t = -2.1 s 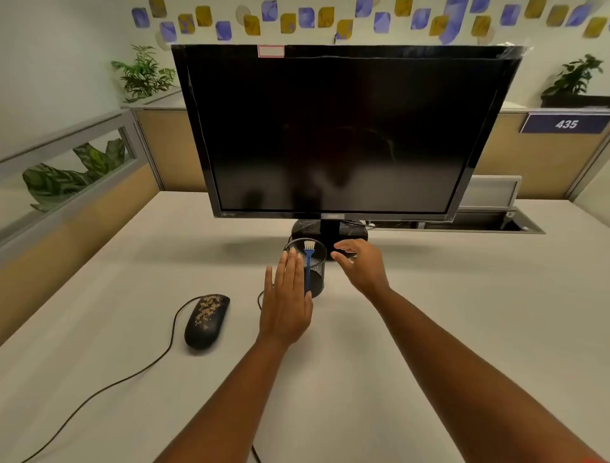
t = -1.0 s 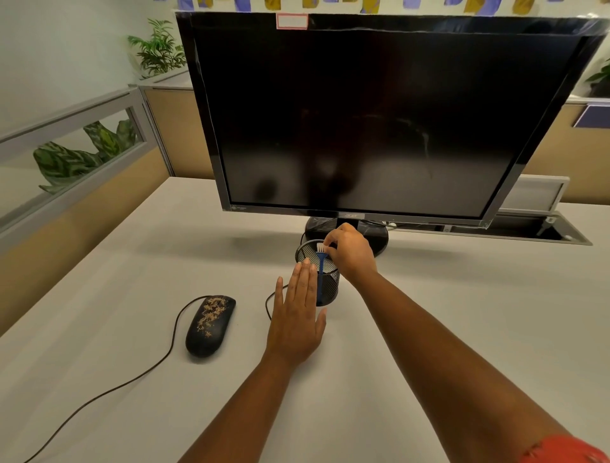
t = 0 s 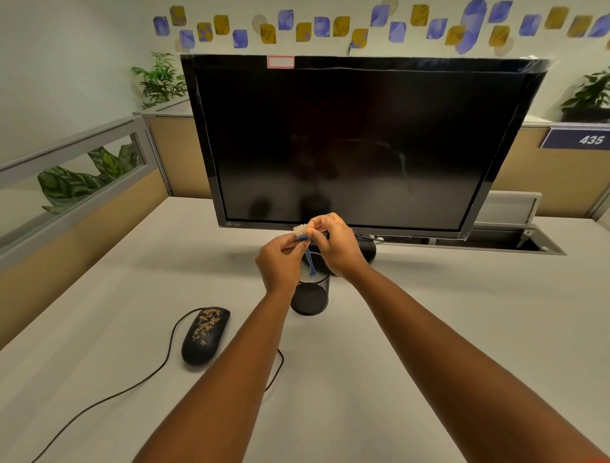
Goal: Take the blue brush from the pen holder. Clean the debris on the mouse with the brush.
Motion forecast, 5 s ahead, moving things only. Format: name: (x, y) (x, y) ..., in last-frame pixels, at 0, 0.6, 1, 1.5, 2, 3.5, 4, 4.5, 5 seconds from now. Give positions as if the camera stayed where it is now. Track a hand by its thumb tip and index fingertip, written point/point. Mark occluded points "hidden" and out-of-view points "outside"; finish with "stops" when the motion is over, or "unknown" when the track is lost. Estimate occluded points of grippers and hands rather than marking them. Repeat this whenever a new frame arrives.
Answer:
small blue brush: (308, 253) (298, 261) (292, 277) (275, 294) (267, 303) (230, 346) (163, 444) outside outside
black wired mouse: (205, 336) (205, 336) (205, 336) (205, 336) (208, 335) (134, 402) outside outside outside
left hand: (304, 239)/(293, 231) (283, 258)/(280, 255) (262, 299)/(249, 279) (207, 367)/(198, 291) (201, 374)/(209, 299) (156, 447)/(113, 354) outside outside outside
right hand: (307, 226)/(306, 232) (320, 259)/(317, 259) (323, 269)/(312, 270) (307, 286)/(293, 288) (298, 294)/(284, 297) (266, 324)/(249, 333) (203, 402)/(183, 421) outside outside

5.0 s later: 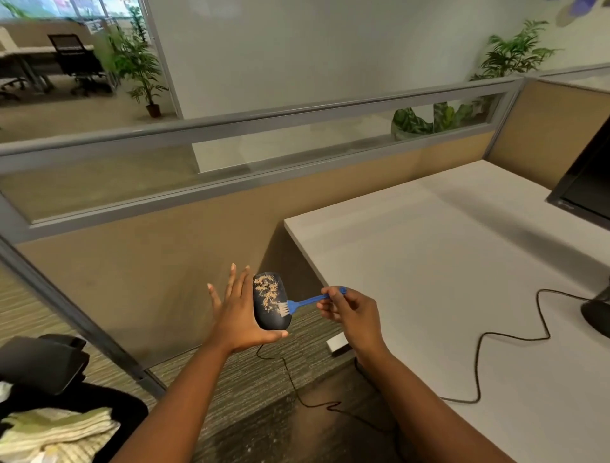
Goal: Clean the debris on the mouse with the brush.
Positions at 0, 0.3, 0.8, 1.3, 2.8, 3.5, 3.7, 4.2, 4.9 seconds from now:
small blue brush: (309, 301) (295, 300) (299, 299) (303, 289) (312, 280) (306, 274) (303, 271) (304, 276) (297, 272)
black wired mouse: (272, 301) (262, 295) (258, 296) (264, 299) stops
right hand: (332, 288)/(323, 289) (315, 288)/(305, 290) (323, 288)/(313, 289) (324, 279)/(315, 280) (330, 271)/(322, 272) (324, 267)/(318, 267) (322, 264)/(316, 264) (326, 267)/(318, 268) (317, 264)/(311, 264)

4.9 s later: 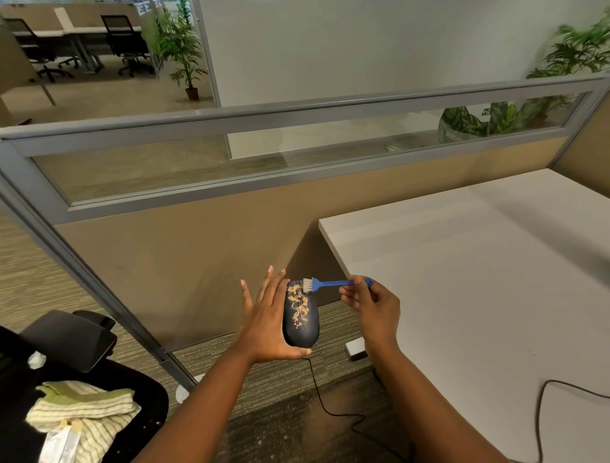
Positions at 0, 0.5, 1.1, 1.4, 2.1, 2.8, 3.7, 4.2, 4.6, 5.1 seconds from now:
small blue brush: (334, 284) (333, 285) (345, 284) (337, 284) (337, 288) (349, 287) (347, 284) (338, 288) (324, 311) (327, 312)
left hand: (313, 352)/(288, 270) (314, 355)/(288, 273) (315, 355)/(291, 272) (315, 354)/(291, 272) (316, 357)/(291, 274) (319, 355)/(293, 273) (317, 356)/(294, 274) (313, 351)/(286, 271) (310, 344)/(277, 271) (312, 341)/(275, 271)
right hand: (357, 278)/(349, 277) (357, 279)/(349, 278) (365, 276)/(357, 275) (359, 278)/(352, 278) (360, 281)/(352, 281) (370, 281)/(363, 280) (366, 277)/(359, 277) (362, 282)/(354, 281) (345, 296)/(338, 298) (346, 297)/(340, 299)

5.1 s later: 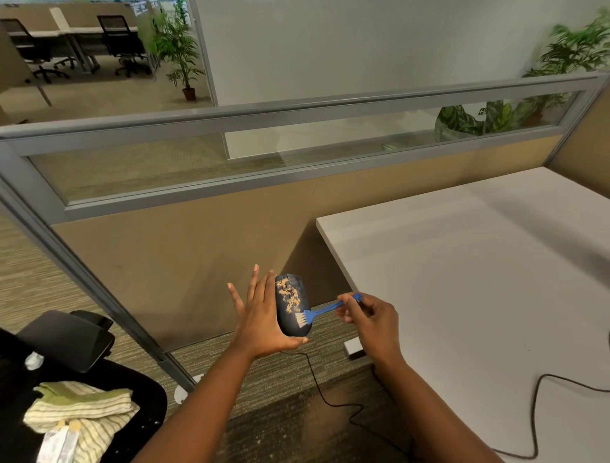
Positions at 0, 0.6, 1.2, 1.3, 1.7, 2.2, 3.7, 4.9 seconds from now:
small blue brush: (325, 309) (329, 302) (341, 297) (337, 294) (338, 290) (334, 287) (327, 304) (337, 297)
right hand: (343, 295)/(337, 297) (349, 290)/(344, 291) (360, 287)/(354, 287) (357, 285)/(350, 285) (359, 283)/(352, 282) (354, 279)/(348, 278) (344, 292)/(339, 291) (354, 286)/(348, 286)

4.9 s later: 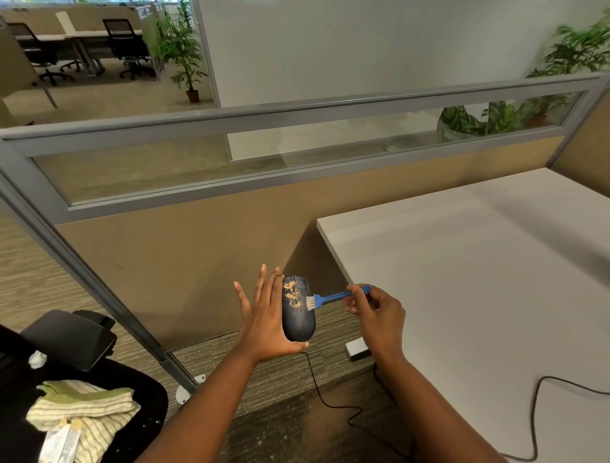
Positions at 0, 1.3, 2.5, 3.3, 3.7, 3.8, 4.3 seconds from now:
small blue brush: (335, 297) (333, 283) (330, 283) (310, 297) (310, 297) (307, 300) (307, 287)
black wired mouse: (298, 308) (301, 313) (301, 315) (300, 314) (301, 312) (301, 313) (308, 319)
left hand: (312, 344)/(280, 270) (314, 350)/(285, 273) (311, 353)/(283, 275) (313, 352)/(282, 276) (315, 351)/(284, 274) (316, 352)/(285, 275) (320, 358)/(291, 281)
right hand: (353, 286)/(347, 286) (349, 275)/(346, 274) (345, 274)/(341, 274) (323, 286)/(320, 287) (319, 286)/(318, 289) (318, 286)/(314, 293) (317, 277)/(315, 283)

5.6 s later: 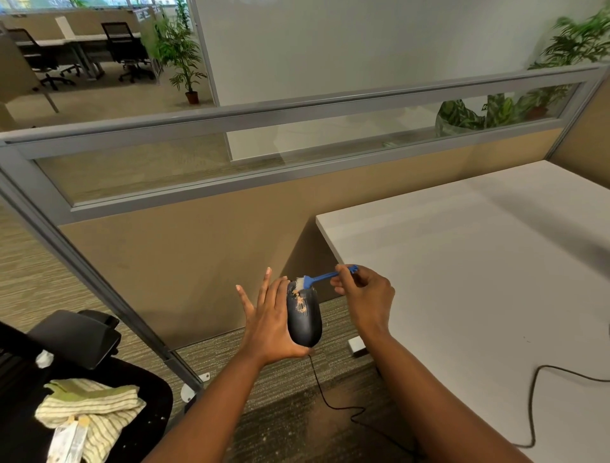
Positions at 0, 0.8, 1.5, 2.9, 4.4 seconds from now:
small blue brush: (323, 277) (331, 271) (339, 277) (338, 280) (334, 282)
left hand: (318, 352)/(285, 275) (319, 353)/(289, 278) (314, 341)/(280, 271) stops
right hand: (338, 265)/(335, 270) (342, 263)/(340, 265) (353, 265)/(348, 269) (351, 268)/(346, 273) (350, 269)/(345, 274)

